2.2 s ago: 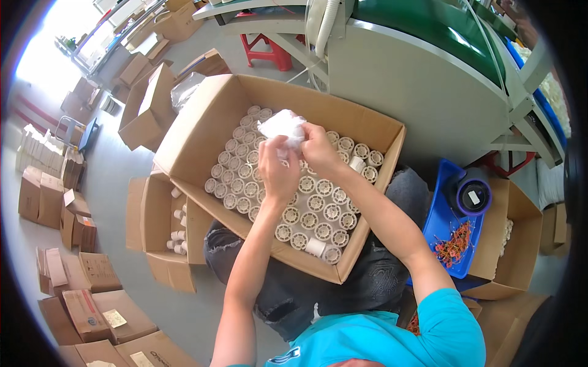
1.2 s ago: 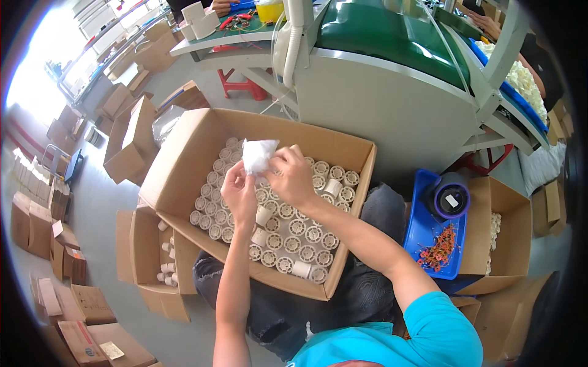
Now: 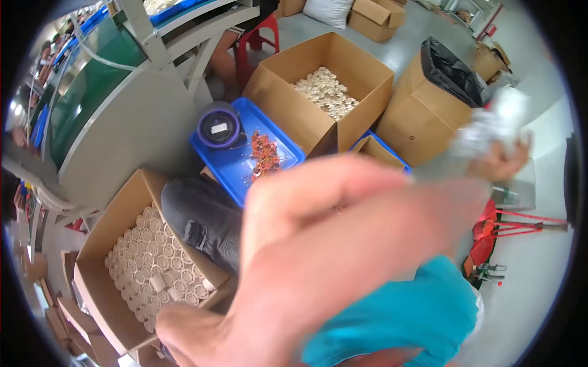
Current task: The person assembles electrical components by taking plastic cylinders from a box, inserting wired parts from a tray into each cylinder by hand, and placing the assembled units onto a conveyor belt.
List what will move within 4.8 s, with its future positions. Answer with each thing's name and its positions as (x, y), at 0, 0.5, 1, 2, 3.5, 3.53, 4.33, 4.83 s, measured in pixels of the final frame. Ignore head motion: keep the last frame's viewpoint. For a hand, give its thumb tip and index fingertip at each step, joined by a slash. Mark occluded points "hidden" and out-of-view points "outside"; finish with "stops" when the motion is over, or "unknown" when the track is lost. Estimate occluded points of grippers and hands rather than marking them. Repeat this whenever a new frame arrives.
crumpled white foam wrap: (494, 124) (428, 158) (383, 178) (460, 76) hidden hidden hidden hidden
white plastic cylinder: hidden hidden hidden hidden (132, 279) (133, 277) (180, 245) (167, 288)
small part with orange wires: hidden hidden hidden hidden hidden hidden (183, 196) (167, 239)
left hand: (368, 357)/(332, 168) (117, 262)/(88, 240) (168, 291)/(147, 279) (138, 293)/(125, 298) (132, 275)/(130, 261) (131, 276)/(131, 262) (200, 258)/(187, 233) (182, 285)/(160, 275)
right hand: (495, 127)/(516, 125) (468, 70)/(475, 66) (365, 194)/(362, 188) (463, 80)/(461, 72) (277, 167)/(275, 162) (280, 161)/(277, 159) (198, 192)/(188, 186) (173, 237)/(163, 233)

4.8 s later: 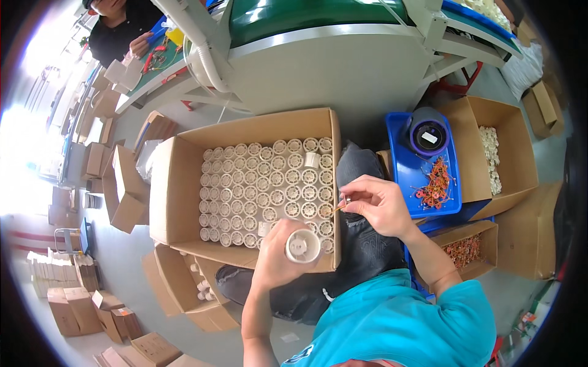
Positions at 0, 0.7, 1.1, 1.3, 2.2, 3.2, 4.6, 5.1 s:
white plastic cylinder: (302, 246) (302, 234) (301, 228) (295, 229) (338, 202) (306, 216) hidden hidden
small part with orange wires: (341, 205) (351, 222) (336, 227) (326, 227) hidden hidden hidden hidden
left hand: (319, 251)/(306, 231) (314, 224)/(287, 215) (311, 222)/(288, 208) (309, 223)/(283, 206) (348, 197)/(337, 180) (314, 210)/(302, 195) (311, 248)/(314, 226) (306, 239)/(313, 226)
right hand: (348, 207)/(342, 198) (366, 217)/(360, 205) (349, 226)/(342, 214) (339, 224)/(331, 214) (340, 206)/(337, 197) (307, 216)/(301, 211) (421, 200)/(423, 195) (462, 177)/(465, 172)

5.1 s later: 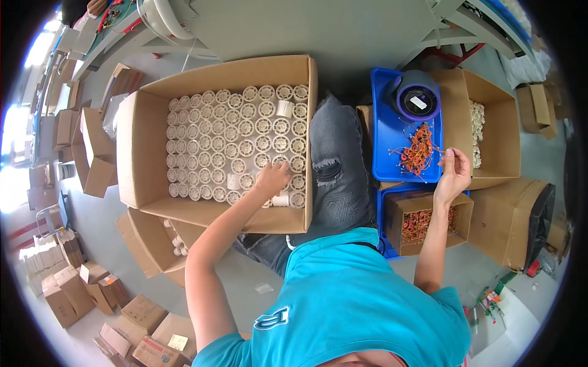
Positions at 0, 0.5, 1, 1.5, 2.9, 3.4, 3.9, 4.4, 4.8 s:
white plastic cylinder: hidden (237, 163) (272, 205) (267, 188) (284, 186) (287, 186) (295, 173) outside hidden
small part with orange wires: (442, 152) (372, 151) (290, 177) (318, 149) hidden hidden hidden hidden hidden
left hand: (277, 192)/(284, 178) (240, 182)/(239, 151) (284, 203)/(266, 183) (289, 200)/(270, 169) (298, 181)/(289, 165) (303, 183)/(292, 167) (307, 175)/(300, 152) outside (260, 32)/(241, 25)
right hand: (447, 150)/(451, 145) (390, 152)/(385, 143) (303, 178)/(290, 171) (328, 152)/(327, 141) (290, 191)/(288, 183) (292, 188)/(288, 183) (300, 175)/(294, 164) (373, 160)/(374, 142) (381, 166)/(381, 152)

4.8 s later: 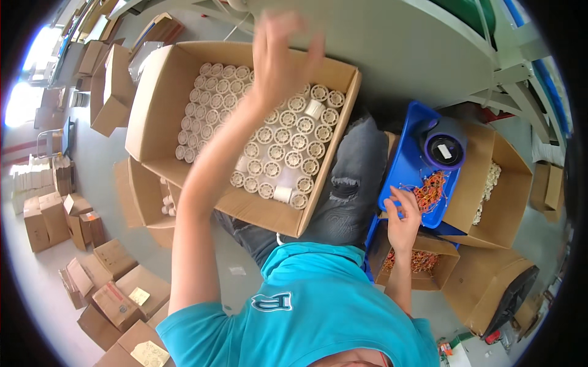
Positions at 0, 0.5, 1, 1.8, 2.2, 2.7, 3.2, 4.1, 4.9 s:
small translucent foam scrap: (288, 177) (294, 193) (298, 203) hidden (503, 315) hidden hidden hidden hidden
white plastic cylinder: hidden hidden hidden hidden (261, 164) (269, 160) (282, 185) (304, 193) (318, 213)
small part with orange wires: hidden hidden hidden hidden hidden hidden hidden (446, 206) (368, 179)
left hand: (321, 34)/(305, 20) (296, 203)/(292, 193) (293, 203)/(292, 203) (290, 184)/(296, 168) (263, 177)/(258, 154) (270, 166)/(262, 153) (281, 198)/(289, 168) (318, 212)/(317, 188) (331, 216)/(334, 192)
right hand: (388, 200)/(393, 187) (357, 201)/(359, 187) (307, 217)/(307, 200) (517, 338)/(518, 338) (504, 296)/(510, 297) (442, 229)/(447, 225) (404, 197)/(410, 193) (449, 218)/(454, 207) (376, 187)/(384, 177)

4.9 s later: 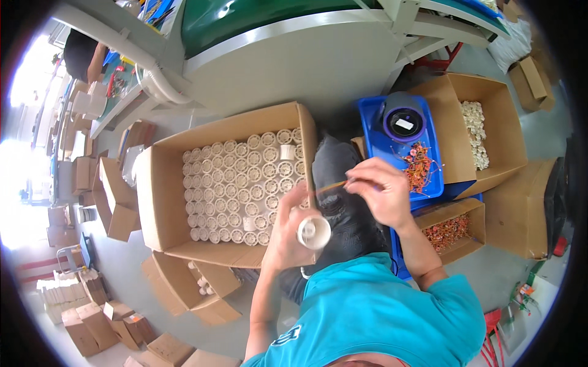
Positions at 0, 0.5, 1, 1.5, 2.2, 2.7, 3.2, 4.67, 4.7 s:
white plastic cylinder: (313, 232) (283, 212) (298, 209) (305, 207) (312, 211) (305, 212) (310, 177) hidden hidden
small part with orange wires: (339, 184) (311, 212) (303, 210) hidden hidden hidden hidden hidden hidden
left hand: (328, 229)/(316, 208) (302, 202)/(276, 192) (307, 203)/(295, 188) (315, 203)/(306, 186) (319, 207)/(311, 191) (314, 207)/(306, 191) (315, 178)/(306, 153) (294, 240)/(296, 229) (294, 240)/(296, 229)
right hand: (351, 187)/(350, 175) (324, 214)/(320, 203) (307, 216)/(305, 205) (308, 213)/(304, 205) (313, 213)/(307, 207) (308, 211)/(302, 206) (319, 187)/(316, 167) (433, 153)/(436, 149) (439, 152)/(441, 147)

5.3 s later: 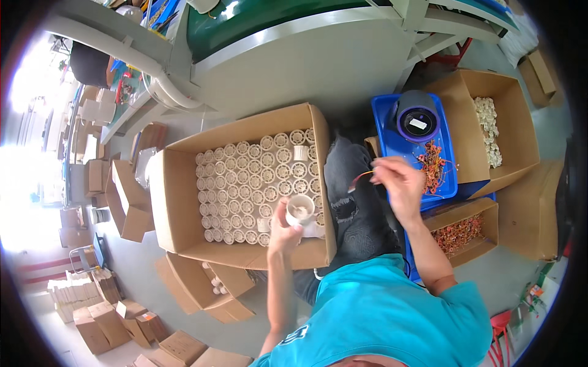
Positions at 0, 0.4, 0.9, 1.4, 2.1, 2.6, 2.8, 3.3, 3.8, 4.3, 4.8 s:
white plastic cylinder: (300, 210) (294, 234) (306, 220) (309, 219) (319, 217) (319, 219) (318, 218) (309, 226) (309, 216) (310, 123) (200, 3)
small part with orange wires: (366, 175) (329, 198) (347, 185) (334, 205) hidden hidden hidden hidden hidden hidden hidden
left hand: (300, 225)/(294, 200) (319, 234)/(300, 215) (327, 219)/(306, 205) (324, 213)/(304, 200) (325, 216)/(317, 199) (326, 215)/(318, 201) (326, 214)/(317, 201) (317, 219)/(307, 207) (316, 212)/(310, 197) (313, 124)/(307, 94) (214, 4)/outside
right hand: (379, 170)/(375, 163) (337, 199)/(327, 189) (355, 185)/(355, 173) (344, 203)/(340, 194) (321, 222)/(317, 216) (321, 225)/(315, 218) (320, 222)/(313, 216) (312, 226)/(304, 220) (316, 216)/(305, 217) (369, 165)/(370, 140) (438, 174)/(442, 160)

